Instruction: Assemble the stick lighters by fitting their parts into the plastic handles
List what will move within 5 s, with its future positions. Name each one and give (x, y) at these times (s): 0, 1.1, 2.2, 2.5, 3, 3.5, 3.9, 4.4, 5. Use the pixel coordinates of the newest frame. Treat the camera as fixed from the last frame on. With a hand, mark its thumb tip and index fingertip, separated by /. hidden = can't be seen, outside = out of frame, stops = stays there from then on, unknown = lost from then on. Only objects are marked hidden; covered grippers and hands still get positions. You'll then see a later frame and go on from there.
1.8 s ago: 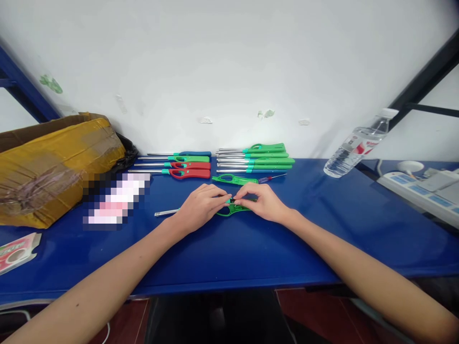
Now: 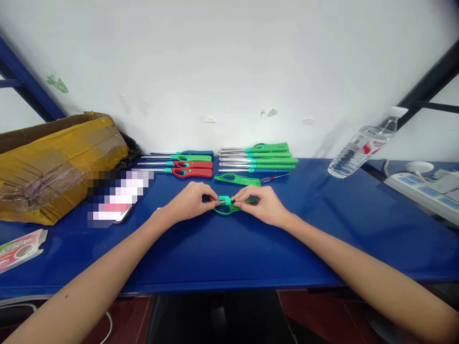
left hand: (219, 203)/(220, 204) (218, 202)/(221, 203) (217, 201)/(221, 203) (217, 200)/(221, 203) (220, 208)/(228, 203) (225, 213)/(231, 202) (224, 212)/(232, 202) (227, 206)/(231, 202) (226, 208)/(232, 202)
right hand: (236, 204)/(238, 205) (239, 203)/(225, 197) (239, 203)/(225, 200) (238, 206)/(225, 204) (238, 207)/(225, 206) (238, 207)/(227, 207) (239, 204)/(233, 205) stops

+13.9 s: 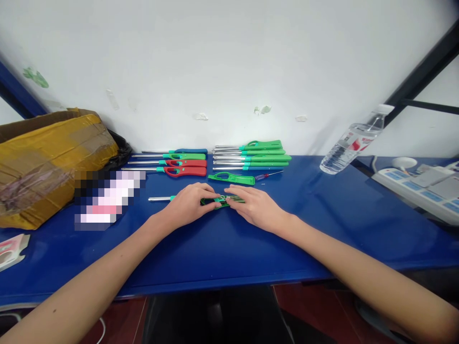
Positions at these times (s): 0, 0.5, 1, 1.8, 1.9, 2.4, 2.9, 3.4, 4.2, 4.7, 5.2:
left hand: (220, 204)/(224, 200) (220, 203)/(221, 201) (221, 206)/(220, 195) (220, 204)/(226, 197) (220, 204)/(227, 196) (222, 205)/(226, 196) (221, 205)/(223, 199) (222, 205)/(222, 198) (220, 207)/(220, 201) (217, 209)/(220, 202) (212, 206)/(212, 204)

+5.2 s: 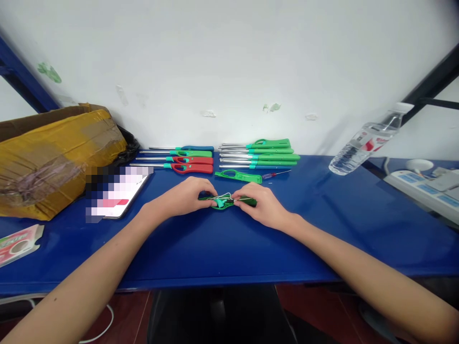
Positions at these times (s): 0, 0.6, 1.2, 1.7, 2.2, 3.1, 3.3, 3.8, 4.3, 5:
left hand: (219, 204)/(219, 201) (211, 198)/(213, 199) (217, 200)/(218, 195) (222, 205)/(223, 202) (222, 204)/(223, 200) (221, 205)/(224, 203) (221, 200)/(225, 202) (221, 206)/(223, 206) (222, 204)/(223, 201) (226, 203)/(227, 202)

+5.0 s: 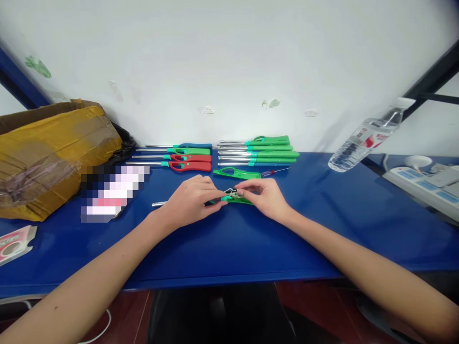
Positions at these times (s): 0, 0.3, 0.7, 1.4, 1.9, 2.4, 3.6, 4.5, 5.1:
open green stick lighter: (231, 199) (230, 199) (229, 199) (228, 199) (228, 199) (225, 199) (224, 206) (224, 206) (232, 189)
teal plastic trigger: (225, 198) (223, 187) (222, 186) (220, 188) (220, 187) (214, 179) (220, 191) (220, 189) (224, 183)
left hand: (225, 201)/(226, 200) (222, 192)/(223, 189) (219, 188)/(223, 185) (218, 191)/(219, 189) (219, 191)/(220, 187) (214, 182)/(213, 180) (223, 194)/(223, 192) (220, 192)/(219, 189) (224, 188)/(223, 183)

